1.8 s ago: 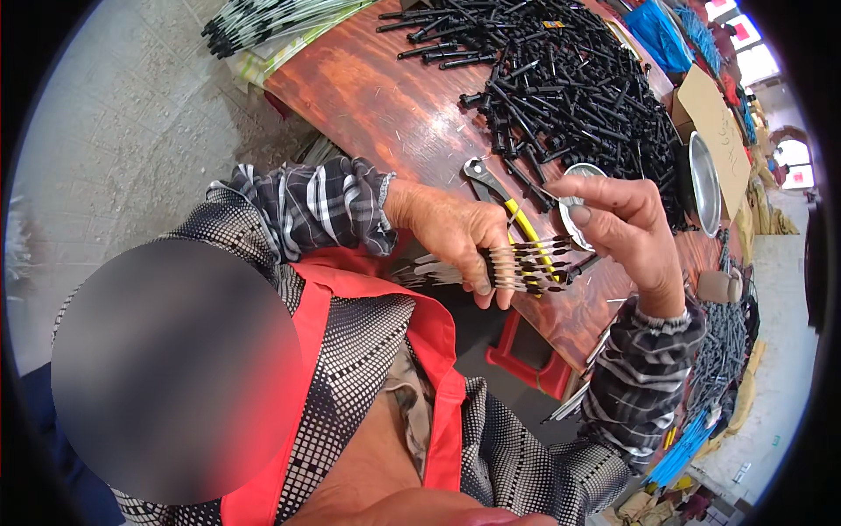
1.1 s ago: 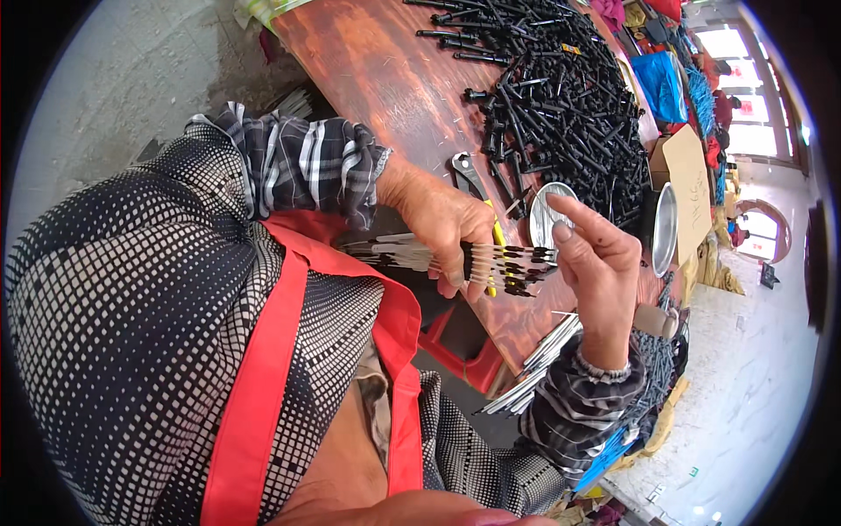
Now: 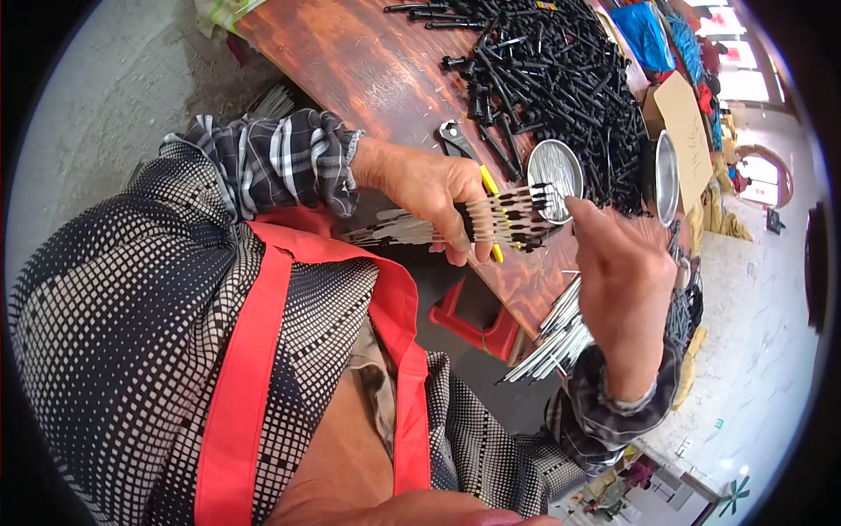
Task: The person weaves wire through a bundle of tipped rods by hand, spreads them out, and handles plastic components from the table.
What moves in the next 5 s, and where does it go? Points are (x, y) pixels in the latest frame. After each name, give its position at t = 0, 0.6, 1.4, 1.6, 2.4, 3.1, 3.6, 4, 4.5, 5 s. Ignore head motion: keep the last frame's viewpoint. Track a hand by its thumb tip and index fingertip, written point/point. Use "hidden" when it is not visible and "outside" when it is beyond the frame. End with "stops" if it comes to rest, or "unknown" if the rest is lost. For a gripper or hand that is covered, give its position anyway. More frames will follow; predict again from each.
bundle of black-tipped white rods: (460, 224) (457, 216) (448, 211) (448, 211) (449, 214) (449, 216) (456, 210) (463, 202) (471, 201) (483, 188)
thin metal wire: (562, 199) (570, 192) (525, 211) (529, 214) (523, 211) (523, 216) (535, 198) (547, 202) (559, 190) hidden
left hand: (457, 255)/(474, 262) (453, 248)/(469, 253) (447, 240)/(464, 246) (448, 240)/(465, 246) (450, 247)/(467, 251) (450, 249)/(468, 251) (458, 243)/(475, 245) (475, 231)/(492, 231) (482, 234)/(503, 238) (503, 207)/(521, 211)
right hand: (586, 237)/(578, 205) (577, 193)/(577, 185) (524, 231)/(538, 161) (524, 233)/(535, 164) (531, 231)/(526, 170) (530, 236)/(528, 170) (536, 214)/(538, 165) (551, 218)/(551, 201) (580, 204)/(579, 184) (590, 189)/(604, 156)

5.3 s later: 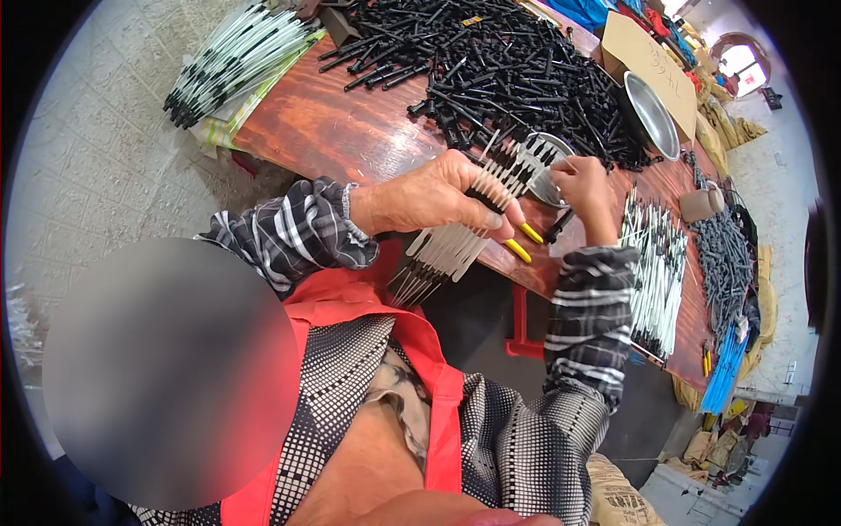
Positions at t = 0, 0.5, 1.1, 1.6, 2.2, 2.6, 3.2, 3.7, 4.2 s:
bundle of black-tipped white rods: (473, 210) (465, 212) (462, 219) stops
thin metal wire: hidden (561, 162) (579, 168) (554, 194) (549, 195) (549, 192) (546, 186) (542, 169) (540, 167)
right hand: (553, 172)/(551, 168) (554, 168)/(550, 167) (587, 159)/(580, 157) (564, 219)/(551, 180) (562, 220)/(547, 180) (564, 221)/(551, 178) (565, 214)/(547, 173) (563, 203)/(550, 167) (564, 201)/(551, 168)

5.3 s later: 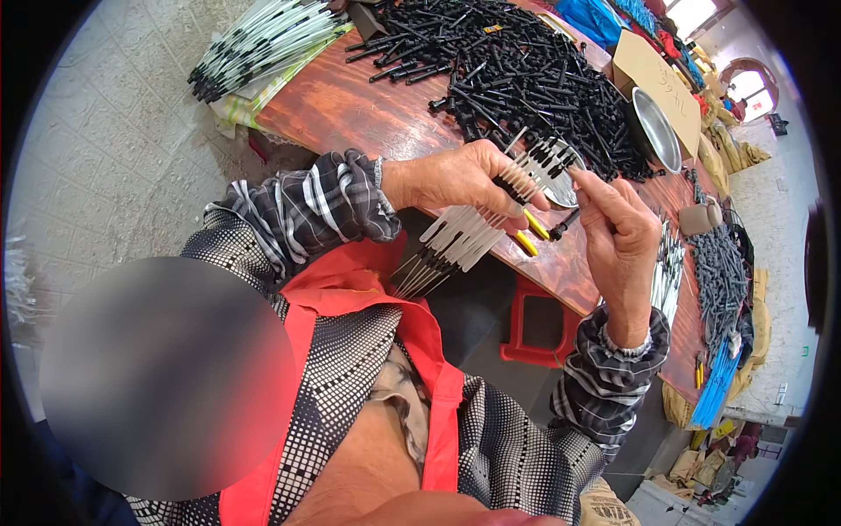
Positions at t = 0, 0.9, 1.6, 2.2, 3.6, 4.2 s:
left hand: (521, 218)/(544, 207) (525, 220)/(547, 209) (520, 216)/(549, 208) (522, 217)/(550, 208) (518, 208)/(531, 204) (505, 195)/(531, 172)
right hand: (583, 196)/(580, 170) (584, 194)/(580, 169) (585, 187)/(582, 167) (588, 191)/(583, 172) (517, 157)/(510, 148) (512, 151)/(507, 144)

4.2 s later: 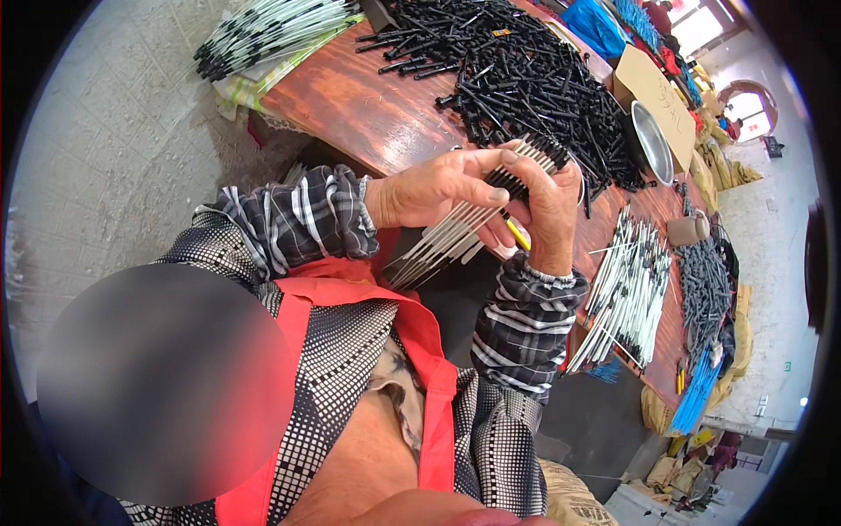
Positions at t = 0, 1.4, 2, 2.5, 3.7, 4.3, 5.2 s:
bundle of black-tipped white rods: (478, 210) (424, 314) (389, 334) (386, 339) (377, 339) (372, 339) (370, 341)
left hand: (506, 200)/(531, 179) (389, 296)/(407, 289) (392, 245)/(395, 252) (409, 237)/(411, 245) (415, 277)/(406, 276) (430, 294)/(404, 288) (421, 293)/(415, 288)
right hand: (513, 156)/(509, 149) (407, 298)/(419, 282) (353, 344)/(373, 324) (347, 343)/(368, 324) (350, 340)/(362, 322) (341, 346)/(355, 326) (337, 347)/(350, 328)

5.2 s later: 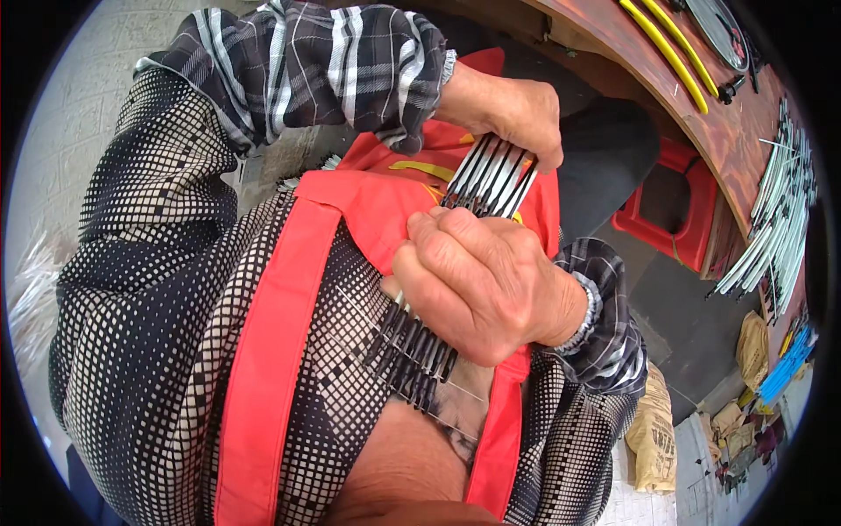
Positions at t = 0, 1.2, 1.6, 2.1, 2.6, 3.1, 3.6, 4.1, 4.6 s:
bundle of black-tipped white rods: (460, 252) (477, 237) (484, 226) (485, 219) (523, 179) (502, 216) (488, 227) (488, 226) (501, 218)
thin metal wire: (418, 360) (444, 351) (450, 348) (450, 337) (467, 294) (460, 296) (447, 313) (459, 312) (462, 304)
thin metal wire: (431, 416) (455, 408) (462, 406) (458, 402) (488, 374) (474, 351) (450, 370) (462, 376) hidden
left hand: (539, 169)/(529, 161) (564, 124)/(570, 103) (544, 67)/(590, 104) (581, 146)/(585, 165) (639, 112)/(638, 140) (581, 154)/(582, 172) (557, 187)/(585, 188) (537, 168)/(579, 182) (568, 134)/(588, 177)
right hand: (402, 274)/(416, 248) (411, 268)/(430, 228) (409, 263)/(431, 219) (414, 266)/(433, 219) (457, 228)/(473, 195) (474, 285)/(438, 235) (594, 103)/(590, 105) (569, 91)/(566, 98) (573, 107)/(565, 114)

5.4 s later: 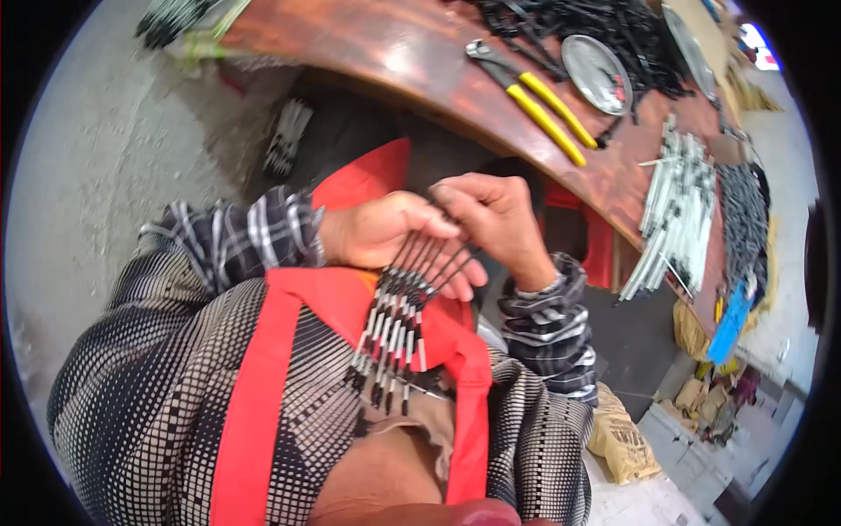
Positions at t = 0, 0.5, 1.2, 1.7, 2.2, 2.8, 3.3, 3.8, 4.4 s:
bundle of black-tipped white rods: (402, 295) (399, 285) (400, 273) (398, 300) (394, 295) stops
thin metal wire: (384, 366) (366, 347) (375, 330) (382, 370) (369, 362) (375, 372) stops
thin metal wire: hidden hidden hidden (623, 95) (492, 227) (488, 236) (488, 239) (491, 238) (491, 227)
left hand: (458, 228)/(479, 268) (447, 233)/(470, 249) (449, 228)/(468, 233) (453, 243)/(477, 238) stops
right hand: (446, 192)/(438, 195) (441, 194)/(434, 156) (599, 90)/(603, 91) (627, 95)/(629, 91) (508, 257)/(496, 228) (506, 261)/(489, 217) (504, 259)/(486, 217) (506, 257)/(487, 215) (513, 252)/(490, 211)

